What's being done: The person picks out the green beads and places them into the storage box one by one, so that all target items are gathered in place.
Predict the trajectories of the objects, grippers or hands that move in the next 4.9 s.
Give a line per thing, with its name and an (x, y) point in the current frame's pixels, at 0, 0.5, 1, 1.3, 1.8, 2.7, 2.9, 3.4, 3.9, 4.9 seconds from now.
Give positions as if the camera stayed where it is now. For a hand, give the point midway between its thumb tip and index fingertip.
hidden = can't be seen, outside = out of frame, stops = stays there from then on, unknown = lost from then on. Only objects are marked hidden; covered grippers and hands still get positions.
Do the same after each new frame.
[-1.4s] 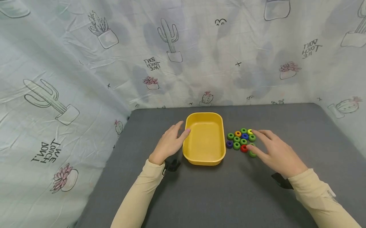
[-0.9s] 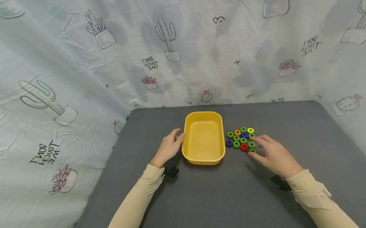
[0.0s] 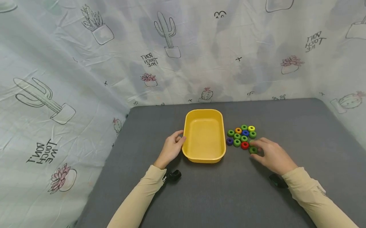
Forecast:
green bead: (253, 150) (253, 152) (253, 153) (252, 152) (247, 145) (212, 126) (206, 124) (196, 122) (193, 125) (193, 127)
right hand: (250, 152) (250, 155) (250, 156) (249, 155) (244, 148) (209, 128) (203, 126) (192, 123) stops

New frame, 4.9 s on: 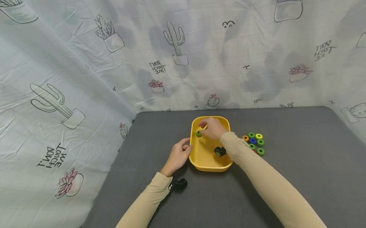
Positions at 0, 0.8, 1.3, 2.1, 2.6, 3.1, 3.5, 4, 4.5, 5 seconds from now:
right hand: (197, 130) (214, 132) (238, 145) (258, 150) (261, 151) (260, 152) (258, 154) (259, 156) (260, 156) (261, 153)

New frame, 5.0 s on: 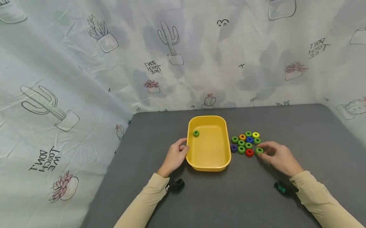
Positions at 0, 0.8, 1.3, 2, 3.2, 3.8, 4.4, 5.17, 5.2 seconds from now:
green bead: (259, 151) (252, 139) (230, 126) (205, 122) (202, 130) stops
right hand: (258, 152) (250, 140) (229, 127) (203, 122) (200, 131) (200, 133) (201, 128) (216, 136) (218, 136)

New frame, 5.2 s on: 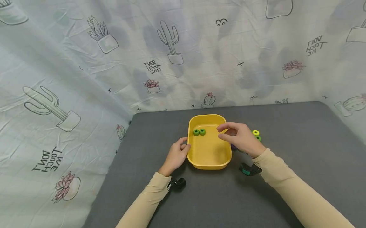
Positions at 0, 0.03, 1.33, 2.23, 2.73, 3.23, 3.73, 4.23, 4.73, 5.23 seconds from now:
right hand: (217, 134) (218, 134) (247, 143) (251, 144) (250, 144) (247, 144) (248, 144) (246, 142) (242, 143) (238, 145)

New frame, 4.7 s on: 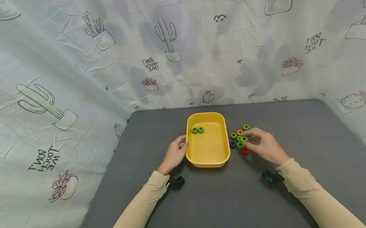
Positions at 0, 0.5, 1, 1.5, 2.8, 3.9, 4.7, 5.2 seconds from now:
green bead: (244, 139) (241, 142) (234, 138) (213, 130) (195, 129) (194, 133) stops
right hand: (241, 141) (237, 143) (230, 140) (210, 131) (192, 131) (192, 132) (202, 123) (211, 128)

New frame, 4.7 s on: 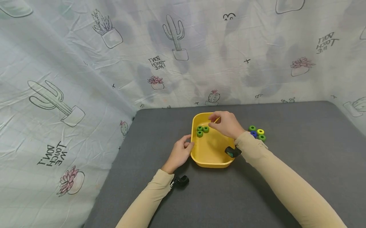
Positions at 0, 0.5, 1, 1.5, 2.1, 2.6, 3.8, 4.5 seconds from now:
right hand: (208, 123) (217, 128) (230, 136) (243, 137) (259, 136) (262, 137) (258, 139) (257, 143)

